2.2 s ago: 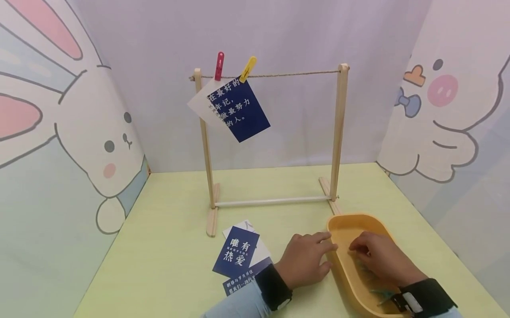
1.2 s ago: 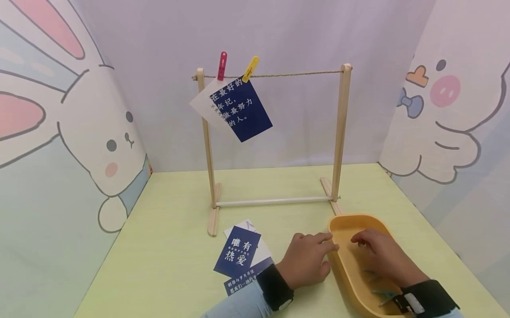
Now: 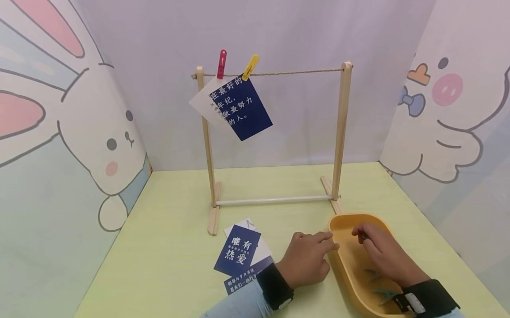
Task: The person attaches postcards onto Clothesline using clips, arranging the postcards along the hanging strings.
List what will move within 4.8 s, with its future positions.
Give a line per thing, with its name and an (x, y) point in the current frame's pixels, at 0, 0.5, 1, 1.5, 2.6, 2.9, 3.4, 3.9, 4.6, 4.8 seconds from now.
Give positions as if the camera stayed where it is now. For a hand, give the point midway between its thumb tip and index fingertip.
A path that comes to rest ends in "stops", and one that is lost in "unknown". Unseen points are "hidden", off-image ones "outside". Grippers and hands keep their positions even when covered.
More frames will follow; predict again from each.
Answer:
navy postcard with small white text and gold script: (248, 281) (248, 281) (248, 281) (248, 281) (248, 281) (248, 281) (258, 297) (257, 295) stops
left hand: (335, 252) (335, 252) (334, 252) (336, 252) (296, 249) (282, 264) (272, 274) stops
right hand: (360, 234) (357, 231) (351, 229) (348, 237) (347, 236) stops

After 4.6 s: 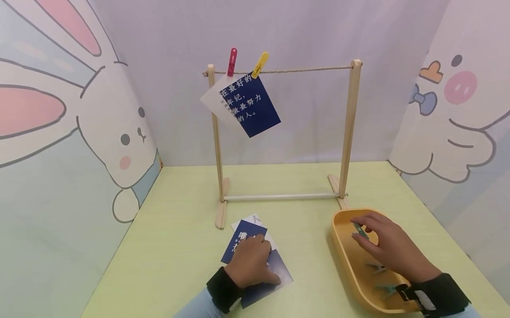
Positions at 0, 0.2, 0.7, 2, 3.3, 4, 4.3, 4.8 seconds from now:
navy postcard with small white text and gold script: (263, 279) (263, 280) (264, 286) (268, 249) (275, 248) (275, 245) (271, 243) (269, 238)
light blue clothespin: (361, 231) (360, 230) (359, 229) (359, 224) (358, 223) (352, 220) (352, 220) (347, 212)
left hand: (277, 267) (278, 267) (279, 261) (275, 230) (276, 232) (279, 227) (275, 223) (276, 223)
right hand: (354, 230) (354, 230) (356, 230) (358, 225) (359, 225) (359, 223) (357, 221) (355, 215)

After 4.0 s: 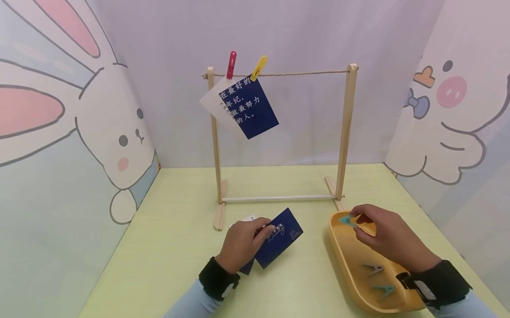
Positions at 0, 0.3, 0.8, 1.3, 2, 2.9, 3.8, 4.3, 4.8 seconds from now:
navy postcard with small white text and gold script: (276, 238) (274, 237) (276, 227) (279, 215) (276, 189) (277, 170) (279, 152) (279, 137) (276, 127)
light blue clothespin: (348, 221) (348, 220) (344, 212) (343, 202) (341, 191) (336, 172) (332, 149) (330, 133) (327, 127)
left hand: (277, 228) (273, 223) (274, 224) (273, 212) (267, 189) (268, 172) (270, 153) (269, 139) (266, 129)
right hand: (355, 223) (354, 222) (351, 215) (350, 205) (349, 193) (344, 176) (341, 152) (340, 136) (336, 130)

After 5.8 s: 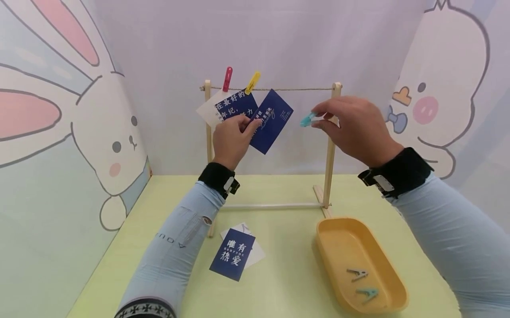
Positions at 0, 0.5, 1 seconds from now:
light blue clothespin: (308, 120) (300, 107) (294, 99)
right hand: (315, 121) (308, 105) (302, 96)

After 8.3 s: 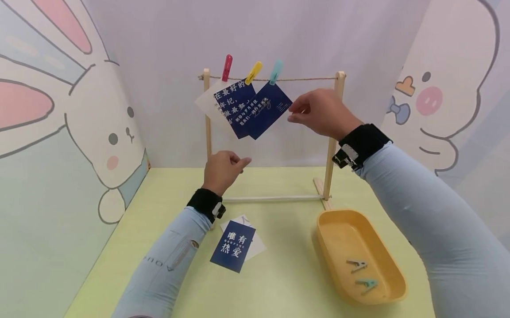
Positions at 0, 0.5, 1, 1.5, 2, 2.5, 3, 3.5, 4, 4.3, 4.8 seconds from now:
left hand: (250, 164) (250, 176) (250, 188) (262, 200) (286, 212) (307, 220) (324, 231) (328, 239) (330, 243) stops
right hand: (293, 119) (297, 141) (307, 161) (316, 173) (322, 192) (328, 208) (338, 228) (343, 239) (350, 248) stops

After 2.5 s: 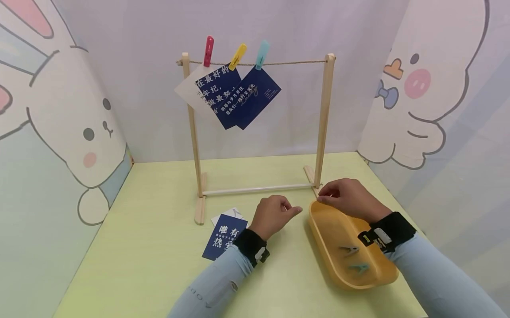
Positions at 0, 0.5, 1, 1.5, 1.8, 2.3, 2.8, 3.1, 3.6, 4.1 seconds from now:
left hand: (299, 211) (316, 221) (320, 229) stops
right hand: (320, 198) (330, 217) (335, 227) (342, 236) (341, 238) stops

